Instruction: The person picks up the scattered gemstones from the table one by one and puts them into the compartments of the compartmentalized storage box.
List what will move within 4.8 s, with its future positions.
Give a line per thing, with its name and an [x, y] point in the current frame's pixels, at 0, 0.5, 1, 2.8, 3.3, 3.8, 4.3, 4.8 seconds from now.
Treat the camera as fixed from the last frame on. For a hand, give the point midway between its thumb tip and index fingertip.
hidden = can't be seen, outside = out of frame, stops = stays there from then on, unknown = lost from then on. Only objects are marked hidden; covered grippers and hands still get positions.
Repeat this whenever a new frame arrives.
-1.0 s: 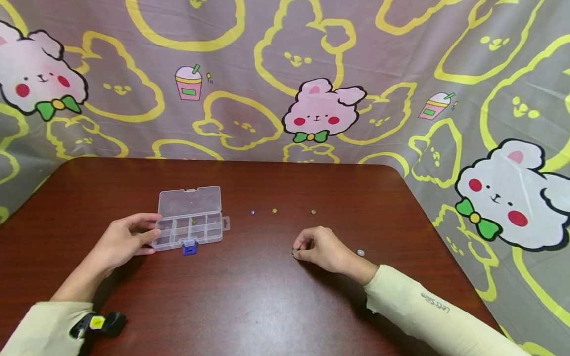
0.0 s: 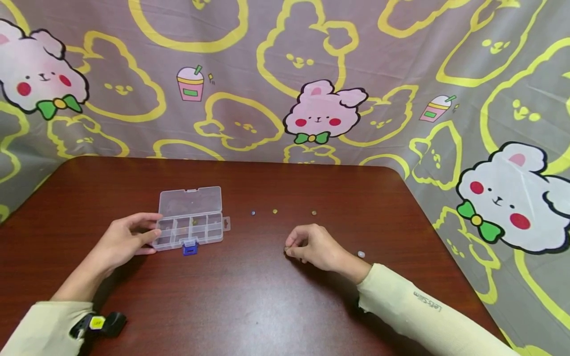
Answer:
pale yellow-green gemstone: [287, 249] [274, 241] [259, 233] [218, 216] [218, 217] [215, 221] [211, 226] [211, 226]
right hand: [287, 252] [274, 244] [259, 235] [217, 217] [216, 218] [219, 218] [236, 221] [261, 228]

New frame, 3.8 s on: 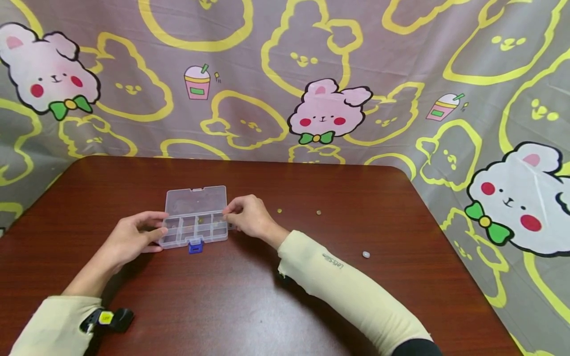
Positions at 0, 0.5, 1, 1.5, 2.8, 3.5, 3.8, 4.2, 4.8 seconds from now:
white oval gemstone: [366, 254] [366, 254] [366, 254] [366, 254] [366, 254] [366, 253] [366, 253] [362, 251] [343, 249]
right hand: [223, 217] [240, 220] [265, 227] [289, 234] [359, 252] [361, 255] [364, 256] [360, 255] [342, 252]

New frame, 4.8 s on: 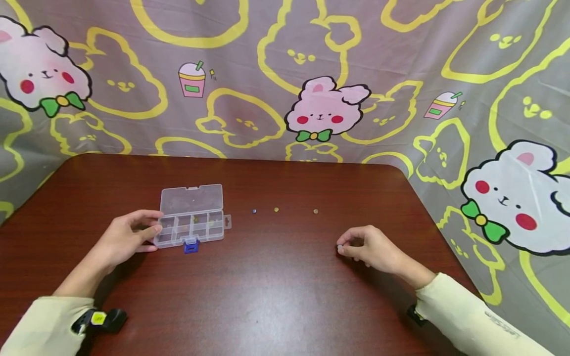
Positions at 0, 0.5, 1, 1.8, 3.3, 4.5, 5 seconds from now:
white oval gemstone: [340, 248] [317, 240] [295, 238] [252, 230] [196, 227] [166, 234] [165, 236]
right hand: [339, 251] [316, 243] [293, 240] [249, 232] [192, 228] [163, 235] [165, 234]

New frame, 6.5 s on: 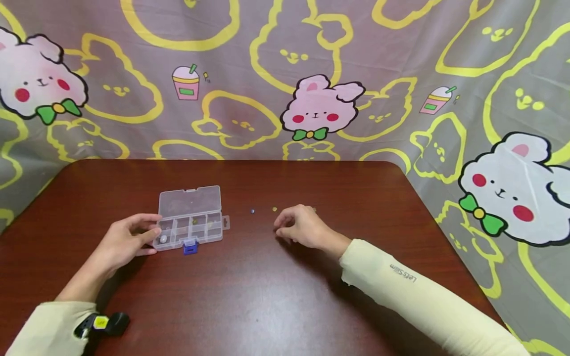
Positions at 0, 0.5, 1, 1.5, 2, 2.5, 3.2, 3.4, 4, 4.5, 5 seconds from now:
small tan gemstone: [313, 209] [313, 209] [313, 209] [314, 210] [314, 209] [315, 210] [309, 215] [305, 215] [284, 220] [268, 221] [251, 221]
right hand: [275, 232] [308, 220] [316, 212] [312, 212] [313, 212] [315, 212] [308, 216] [304, 217] [284, 222] [268, 224] [251, 224]

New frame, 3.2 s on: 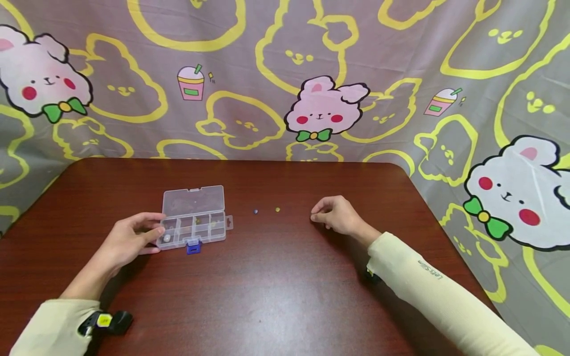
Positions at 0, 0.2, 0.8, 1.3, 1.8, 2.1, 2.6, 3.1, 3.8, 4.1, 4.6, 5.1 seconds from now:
small tan gemstone: [313, 216] [308, 216] [287, 221] [271, 222] [255, 221] [246, 221] [229, 220] [216, 221] [196, 223] [190, 226] [184, 228] hidden
right hand: [312, 217] [307, 218] [288, 223] [271, 224] [254, 224] [245, 223] [229, 222] [215, 223] [196, 226] [189, 229] [183, 230] [196, 224]

